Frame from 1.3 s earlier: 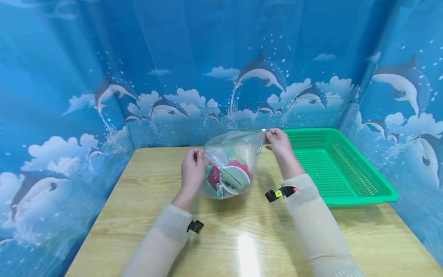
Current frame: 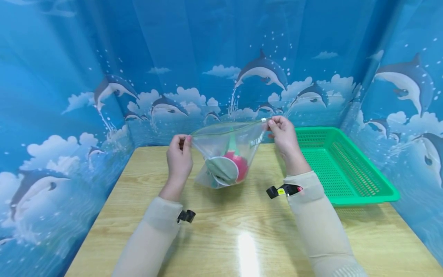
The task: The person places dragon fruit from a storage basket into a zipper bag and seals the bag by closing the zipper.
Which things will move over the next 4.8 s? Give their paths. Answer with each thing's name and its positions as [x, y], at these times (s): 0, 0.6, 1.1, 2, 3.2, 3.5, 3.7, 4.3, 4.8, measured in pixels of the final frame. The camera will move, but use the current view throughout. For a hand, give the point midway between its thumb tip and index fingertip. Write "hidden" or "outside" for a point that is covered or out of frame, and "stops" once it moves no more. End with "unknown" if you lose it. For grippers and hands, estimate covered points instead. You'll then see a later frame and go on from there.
left hand: [190, 137] [187, 128] [186, 125] [184, 132] [184, 147] [183, 149] [184, 149] [201, 142] [224, 138]
right hand: [269, 121] [269, 114] [273, 111] [268, 117] [256, 129] [253, 130] stops

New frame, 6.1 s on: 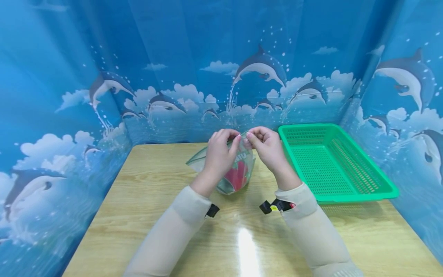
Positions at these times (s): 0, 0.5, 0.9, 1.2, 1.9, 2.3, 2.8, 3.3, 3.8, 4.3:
left hand: [239, 135] [235, 139] [233, 141] [231, 142] [227, 146] [225, 148] [222, 150] [219, 152] [216, 154] [213, 156]

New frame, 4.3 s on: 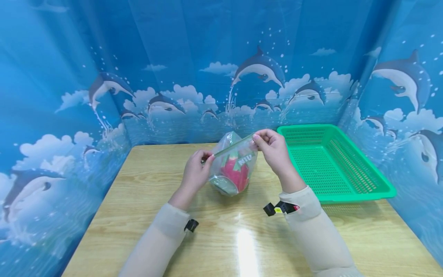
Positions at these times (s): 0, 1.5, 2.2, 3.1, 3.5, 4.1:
left hand: [213, 156] [203, 160] [199, 161] [193, 163] [191, 165] [193, 169]

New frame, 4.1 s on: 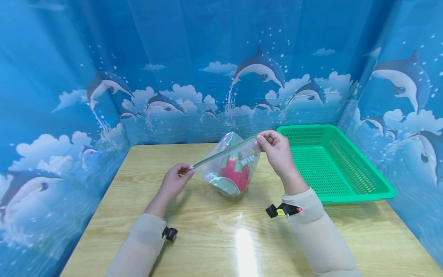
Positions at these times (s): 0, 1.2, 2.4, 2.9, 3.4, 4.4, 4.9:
clear zipper bag with green cartoon print, containing dragon fruit: [229, 165] [231, 179] [230, 178] [230, 177] [230, 171] [232, 169] [233, 164]
left hand: [192, 170] [198, 169] [197, 169] [195, 167] [191, 161] [189, 153] [190, 147]
right hand: [257, 137] [257, 154] [261, 189] [259, 186] [264, 167] [269, 147] [269, 139]

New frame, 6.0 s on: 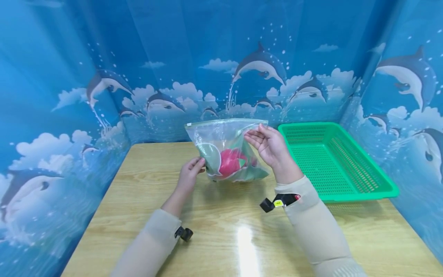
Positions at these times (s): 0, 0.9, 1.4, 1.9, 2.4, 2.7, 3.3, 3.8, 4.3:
clear zipper bag with green cartoon print, containing dragon fruit: [229, 152] [232, 150] [230, 154] [232, 154] [233, 154] [233, 162] stops
left hand: [204, 160] [207, 162] [205, 153] [211, 149] [210, 149] [208, 155] stops
right hand: [258, 126] [268, 124] [266, 120] [266, 121] [260, 133] [258, 134] [257, 135] [252, 143] [249, 163]

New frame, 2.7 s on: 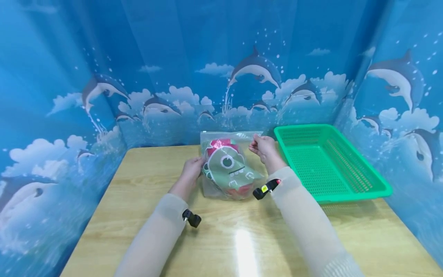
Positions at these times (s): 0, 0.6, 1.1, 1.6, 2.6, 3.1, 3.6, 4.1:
left hand: [205, 158] [205, 157] [207, 158] [206, 158] [202, 162] [202, 165] stops
right hand: [254, 136] [253, 138] [248, 146] [246, 165] [245, 164] [244, 162] [244, 160] [248, 160]

